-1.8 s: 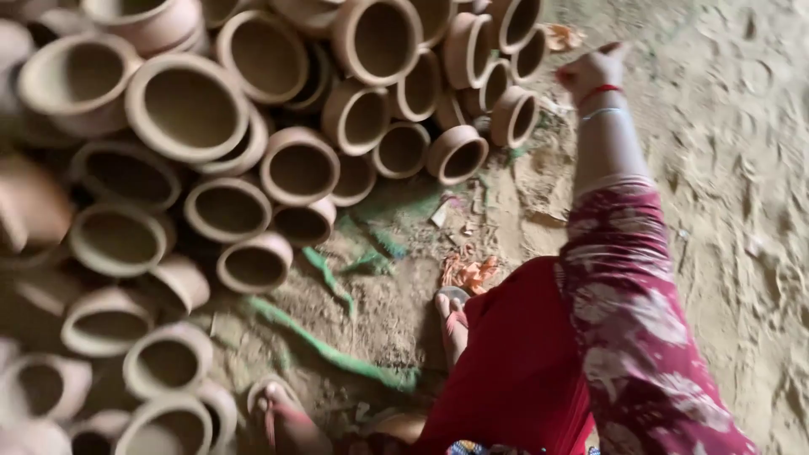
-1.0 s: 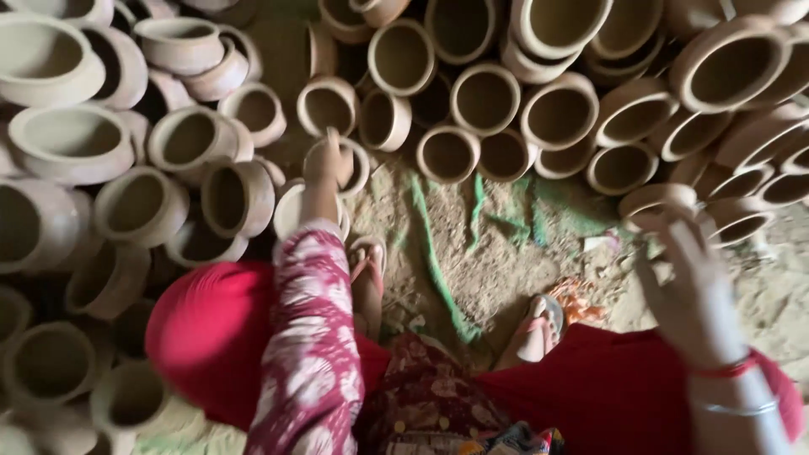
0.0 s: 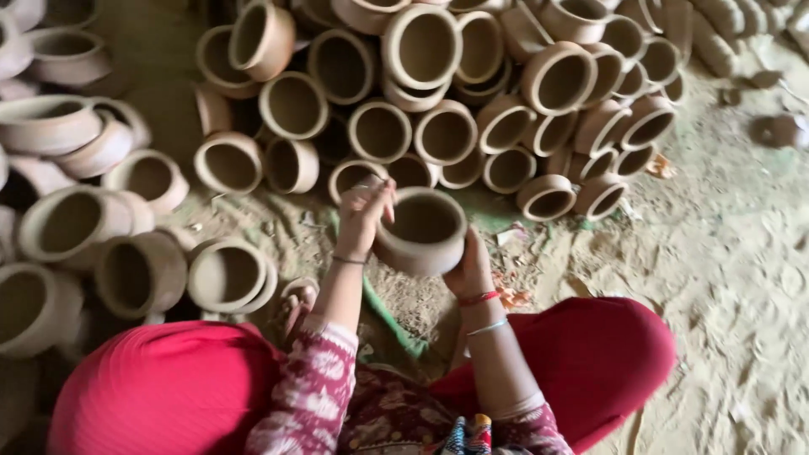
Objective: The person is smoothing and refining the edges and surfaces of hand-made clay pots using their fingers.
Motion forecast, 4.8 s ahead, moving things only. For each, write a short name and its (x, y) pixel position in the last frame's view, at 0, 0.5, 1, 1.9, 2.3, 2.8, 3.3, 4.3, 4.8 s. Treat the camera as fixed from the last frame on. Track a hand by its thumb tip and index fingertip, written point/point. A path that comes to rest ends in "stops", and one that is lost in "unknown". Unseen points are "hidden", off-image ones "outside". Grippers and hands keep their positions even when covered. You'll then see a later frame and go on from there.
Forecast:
round clay pot: (420, 231) (424, 252) (433, 247) (409, 278) (438, 230) (421, 263) (433, 262) (420, 237) (424, 235)
metal ring scraper: hidden hidden hidden (423, 258) (485, 239) (449, 248) (453, 254) (465, 233) (451, 264)
left hand: (396, 196)/(389, 207) (372, 266)/(377, 208) (382, 266)/(392, 211) (405, 257)/(393, 182) (399, 247)/(391, 192) (389, 249)/(408, 225) (388, 270)/(407, 215) (396, 237)/(407, 255) (414, 255)/(410, 250)
right hand: (457, 221)/(440, 213) (465, 243)/(457, 207) (469, 252)/(462, 237) (411, 279)/(406, 254) (460, 249)/(479, 223) (435, 255)/(433, 231) (452, 246)/(459, 227) (474, 237)/(481, 208) (421, 266)/(455, 229)

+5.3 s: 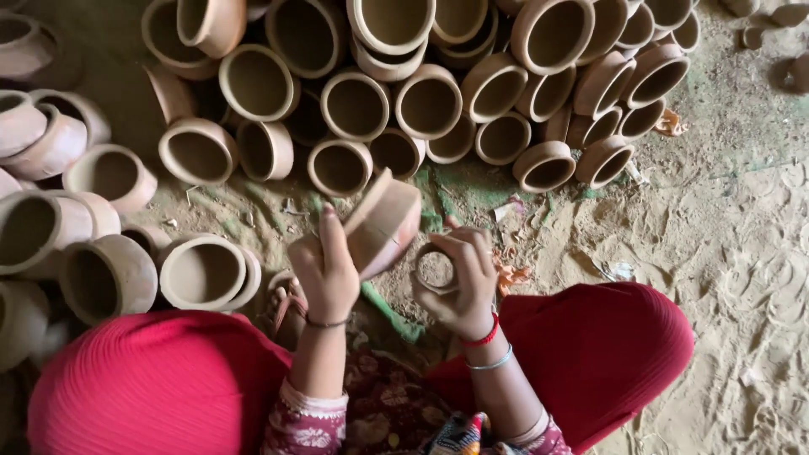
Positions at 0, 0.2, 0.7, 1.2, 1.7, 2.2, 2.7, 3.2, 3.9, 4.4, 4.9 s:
round clay pot: (377, 225) (404, 233) (399, 232) (368, 224) (377, 228) (418, 243) (440, 249) (421, 245) (392, 230) (397, 231) (408, 243)
metal ring scraper: (436, 268) (436, 267) (442, 267) (432, 257) (426, 264) (464, 256) (499, 248) (468, 262) (431, 288) (424, 283) (443, 272)
left hand: (334, 209)/(351, 247) (349, 215)/(364, 258) (344, 212)/(362, 243) (318, 210)/(339, 246) (385, 226)/(370, 240) (376, 241)/(378, 265) (445, 246)/(436, 239) (428, 247)/(396, 272) (349, 218)/(354, 250) (360, 222)/(372, 243) (375, 226)/(370, 262)
right hand: (411, 274)/(428, 237) (411, 268)/(441, 227) (415, 275)/(436, 233) (404, 270)/(411, 235) (411, 271)/(430, 227) (448, 234)/(449, 206) (505, 263)/(533, 216) (440, 268)/(468, 225) (401, 288)/(423, 252) (399, 285)/(433, 247) (417, 267)/(449, 235)

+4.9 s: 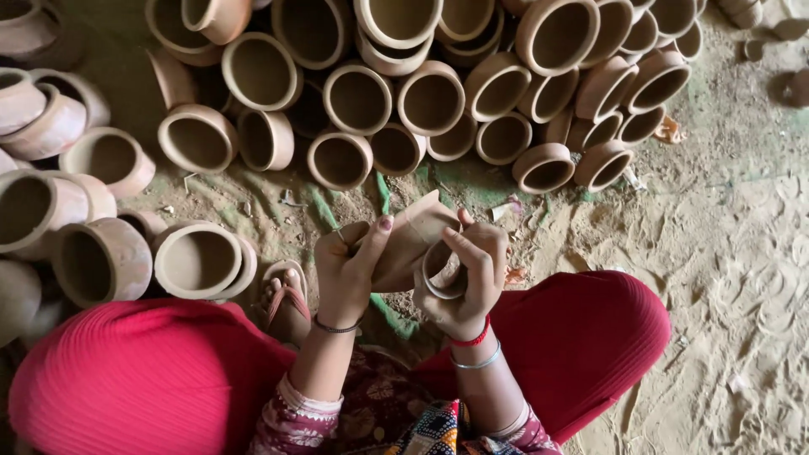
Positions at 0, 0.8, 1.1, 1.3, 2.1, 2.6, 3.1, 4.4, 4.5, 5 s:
round clay pot: (411, 240) (416, 256) (404, 252) (411, 261) (401, 255) (416, 270) (418, 265) (441, 222) (443, 223) (446, 231)
metal ring scraper: (445, 268) (497, 225) (489, 231) (482, 257) (486, 217) (483, 248) (475, 244) hidden hidden hidden
left hand: (379, 222)/(373, 258) (355, 254)/(393, 220) (346, 276)/(398, 233) (351, 288)/(394, 245) (375, 282)/(389, 226) (366, 283)/(403, 236) (448, 314)/(447, 254) outside/(72, 267) unknown
right hand: (420, 263)/(452, 231) (523, 241)/(495, 193) (517, 256)/(493, 202) (493, 275)/(465, 226) (486, 236)/(482, 189) (471, 268)/(462, 233) (462, 260)/(453, 234) (474, 214)/(444, 193) (474, 214)/(446, 192) (504, 225)/(465, 194)

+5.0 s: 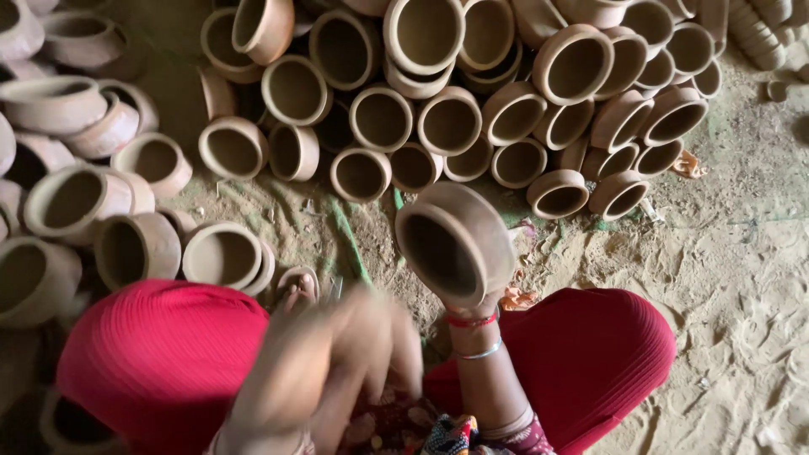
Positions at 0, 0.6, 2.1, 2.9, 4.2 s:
round clay pot: (455, 245) (425, 285) (411, 244) (410, 247) (417, 251)
metal ring scraper: hidden (501, 276) (507, 242) (421, 289) (422, 290)
left hand: (343, 306)/(389, 277) (376, 304)/(415, 264) (379, 273)/(394, 274) (359, 242)/(388, 237) (377, 249)/(406, 256)
right hand: (511, 242)/(475, 211) (489, 288)/(485, 253) (502, 246)/(504, 227) (399, 288)/(427, 262) (402, 284)/(428, 260)

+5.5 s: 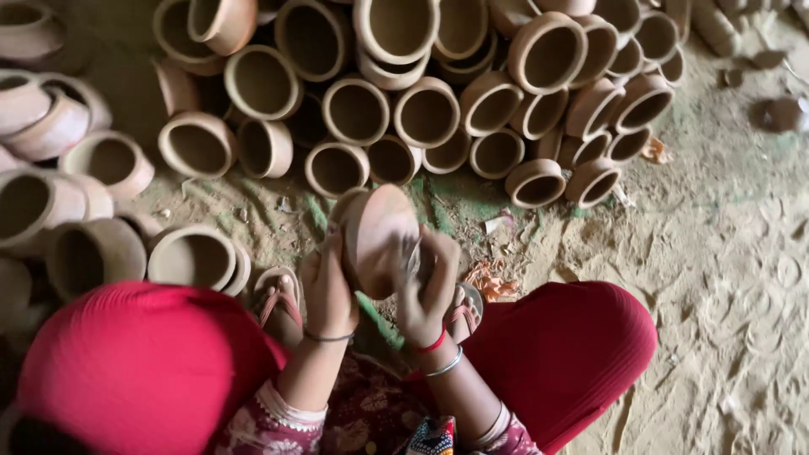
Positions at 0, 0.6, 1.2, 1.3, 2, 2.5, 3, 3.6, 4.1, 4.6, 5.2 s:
round clay pot: (377, 240) (390, 243) (387, 229) (378, 228) (397, 245) (404, 253) (386, 224) (385, 242) (378, 251) (375, 249) (386, 250)
metal ring scraper: (415, 265) (406, 286) (398, 289) (397, 289) (389, 292) (418, 259) (441, 233) (435, 230) (398, 268) (412, 247) (436, 220)
left hand: (332, 233)/(362, 241) (349, 245)/(374, 261) (397, 260)/(394, 263) (363, 247)/(374, 260) (365, 237)/(383, 247) (367, 245)/(388, 248) (327, 220)/(347, 201) (374, 241)/(382, 247) (371, 245)/(381, 274) (374, 248)/(376, 259) (364, 242)/(369, 252)
right hand: (416, 247)/(432, 217) (389, 281)/(410, 254) (416, 234)/(391, 223) (418, 237)/(403, 218) (378, 283)/(411, 251) (449, 215)/(424, 209) (446, 216)/(433, 199) (433, 240)/(436, 203) (392, 285)/(391, 239) (400, 268)/(394, 229) (444, 224)/(414, 210)

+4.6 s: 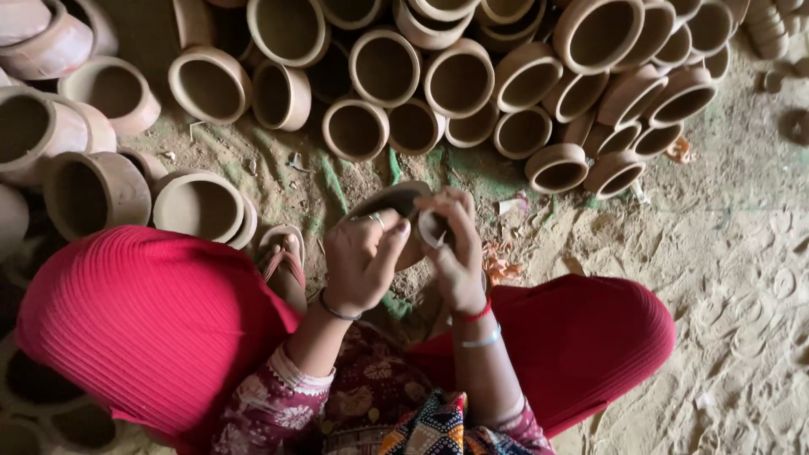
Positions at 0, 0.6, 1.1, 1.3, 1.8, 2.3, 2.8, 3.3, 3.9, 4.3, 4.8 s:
round clay pot: (394, 225) (402, 227) (400, 228) (399, 231) (399, 238) (435, 278) (453, 253) (410, 232) (383, 233) (386, 221) (436, 279)
metal ring scraper: (434, 227) (456, 201) (436, 235) (433, 240) (463, 223) (501, 218) (464, 198) (483, 212) (423, 256) (411, 272) (470, 255)
left hand: (394, 224)/(393, 235) (381, 216)/(383, 227) (385, 227)/(382, 218) (387, 224)/(382, 231) (396, 211)/(387, 235) (383, 225)/(378, 260) (401, 228)/(399, 267) (374, 212)/(378, 255) (377, 224)/(374, 249) (386, 222)/(391, 229) (447, 258)/(440, 265)
right hand: (420, 248)/(415, 206) (465, 206)/(433, 188) (418, 249)/(436, 201) (415, 249)/(436, 202) (477, 226)/(463, 192) (532, 213)/(486, 210) (476, 202)/(463, 193) (509, 223)/(490, 185) (414, 283)/(410, 231) (410, 296)/(400, 249) (457, 257)/(461, 228)

